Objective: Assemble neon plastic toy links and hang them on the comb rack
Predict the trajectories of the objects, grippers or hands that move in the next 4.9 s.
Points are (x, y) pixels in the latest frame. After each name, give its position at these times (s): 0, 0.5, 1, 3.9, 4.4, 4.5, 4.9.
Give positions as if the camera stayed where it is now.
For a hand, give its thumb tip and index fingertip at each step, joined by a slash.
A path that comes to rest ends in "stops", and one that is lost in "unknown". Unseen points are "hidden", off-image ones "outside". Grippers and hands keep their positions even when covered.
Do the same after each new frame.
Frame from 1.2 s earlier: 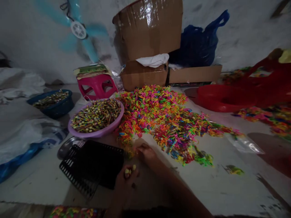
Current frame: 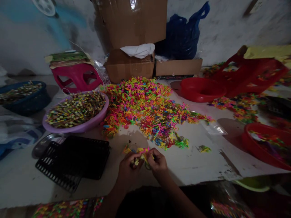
bundle of striped sticks with pale tips: (136, 162) (116, 158) (123, 156) (118, 149) (131, 152) (134, 153) (136, 157)
yellow toy bicycle with dark wheels: (144, 156) (129, 151) (138, 145) hidden hidden hidden hidden
pink toy bicycle with lime wheels: hidden hidden hidden hidden (142, 147) (146, 146) (148, 156)
left hand: (142, 160)/(142, 156) (125, 154)/(125, 154) (130, 156)/(129, 151) (122, 143)/(125, 142) (140, 150)/(140, 148) (142, 152)/(141, 148) (146, 157)/(145, 168)
right hand: (146, 153)/(149, 160) (152, 138)/(153, 135) (144, 141)/(144, 149) (137, 115)/(139, 118) (143, 140)/(142, 146) (147, 140)/(148, 149) (149, 146)/(150, 155)

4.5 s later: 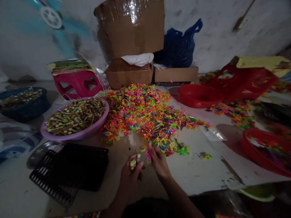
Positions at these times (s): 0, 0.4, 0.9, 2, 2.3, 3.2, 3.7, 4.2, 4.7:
bundle of striped sticks with pale tips: (135, 161) (137, 166) (135, 164) (122, 159) (119, 158) (125, 151) (137, 155) (136, 159) (140, 156)
pink toy bicycle with lime wheels: (147, 154) (149, 164) (147, 162) hidden hidden (133, 147) (151, 154) (145, 161) (148, 153)
left hand: (143, 160)/(141, 156) (147, 165)/(146, 178) (145, 165)/(145, 170) unknown
right hand: (148, 147)/(148, 156) (150, 154)/(151, 163) (148, 154)/(151, 164) (129, 129)/(131, 126) (149, 126)/(147, 125) (147, 150)/(141, 143) (154, 146)/(157, 156) (147, 153)/(151, 161) (153, 144)/(156, 154)

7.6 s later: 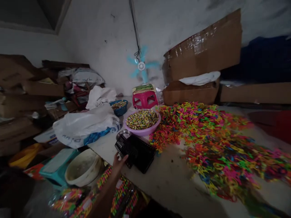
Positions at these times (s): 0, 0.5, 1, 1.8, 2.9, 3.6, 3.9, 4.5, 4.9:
black slotted comb rack: (125, 151) (154, 153) (163, 173) (185, 193) (182, 190) (182, 191) (183, 193) (182, 191) (181, 192)
pink toy bicycle with blue handlebar: hidden hidden hidden hidden (158, 171) (162, 177) stops
green toy bicycle: hidden hidden hidden (265, 211) (220, 191) (170, 177) (179, 168) (172, 178) (165, 178)
left hand: (129, 154)/(124, 151) (146, 165)/(148, 161) unknown

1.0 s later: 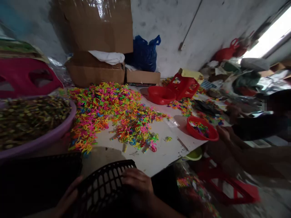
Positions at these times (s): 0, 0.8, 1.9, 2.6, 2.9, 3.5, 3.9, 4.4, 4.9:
black slotted comb rack: (108, 185) (131, 173) (127, 172) (127, 172) (128, 173) (126, 173) (126, 175) (133, 169) (134, 170)
pink toy bicycle with blue handlebar: hidden hidden (95, 177) (101, 178) (101, 178) (101, 177) (100, 178) (108, 174) (108, 176)
green toy bicycle: hidden (159, 140) (145, 146) (111, 169) (118, 154) (113, 169) (106, 175) (113, 173) (113, 174)
right hand: (129, 195)/(122, 183) (157, 148)/(158, 150) (141, 151)/(140, 151) (111, 171)/(108, 176) (113, 165)/(113, 166) (108, 172)/(106, 174) (105, 175)/(105, 176) (129, 145)/(130, 147) (119, 167)/(116, 168)

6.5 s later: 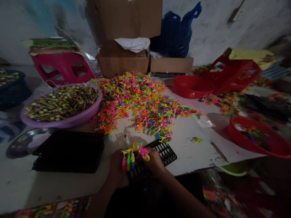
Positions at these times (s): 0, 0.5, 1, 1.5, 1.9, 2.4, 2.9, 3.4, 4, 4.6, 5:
black slotted comb rack: (151, 161) (151, 158) (155, 157) (152, 162) (150, 162) (152, 162) (154, 163) (149, 164) (155, 160) (153, 158) (154, 157)
pink toy bicycle with yellow wheel: (144, 153) (137, 158) (137, 156) (134, 157) (135, 161) (137, 164) (140, 158) (134, 161) hidden hidden hidden
yellow toy bicycle with blue wheel: hidden hidden (163, 139) (160, 146) (148, 145) (144, 159) (144, 156) (138, 159) (139, 156) stops
yellow toy bicycle with green wheel: hidden hidden hidden hidden hidden hidden hidden hidden (171, 130) (144, 150) (145, 155)
left hand: (129, 158)/(131, 159) (130, 159)/(131, 160) (131, 164)/(134, 154) (129, 166)/(109, 143) (126, 162)/(126, 164) (126, 164)/(127, 163) (129, 163)/(128, 163) (119, 162)/(121, 150) (136, 157)/(141, 149) stops
right hand: (138, 154)/(137, 157) (136, 154)/(136, 157) (171, 138)/(165, 137) (165, 138)/(163, 140) (140, 150)/(141, 150) (141, 154)/(139, 159) (141, 156)/(138, 159) (150, 135)/(155, 138) (173, 125)/(171, 122) (143, 149)/(142, 149) (141, 153)/(139, 156)

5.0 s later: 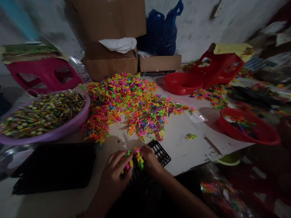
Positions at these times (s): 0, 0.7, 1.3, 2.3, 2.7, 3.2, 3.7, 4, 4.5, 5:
black slotted comb rack: (147, 162) (149, 162) (149, 164) (149, 163) (149, 161) (149, 164) (151, 170) (151, 170) (148, 165) (148, 164)
magenta toy bicycle with lime wheel: hidden hidden hidden (148, 154) (139, 155) (140, 158) (141, 161) (141, 161) (140, 158) (140, 158)
yellow toy bicycle with red and magenta wheels: hidden hidden hidden hidden hidden hidden (157, 151) (140, 145) (149, 143) (153, 143)
left hand: (129, 163)/(134, 155) (127, 163)/(134, 154) (129, 166)/(134, 155) (133, 161)/(138, 152) (133, 160)/(137, 148) (135, 161)/(142, 151) (138, 152)/(136, 139) (137, 157)/(141, 161) (137, 162)/(141, 150) (136, 161)/(141, 149)
right hand: (135, 158)/(134, 162) (136, 158)/(138, 164) (133, 160)/(131, 161) (138, 156)/(137, 157) (136, 157)/(133, 159) (160, 132)/(164, 136) (156, 143)/(163, 148) (166, 148)/(153, 152) (145, 152)/(148, 150) (147, 147)/(147, 147)

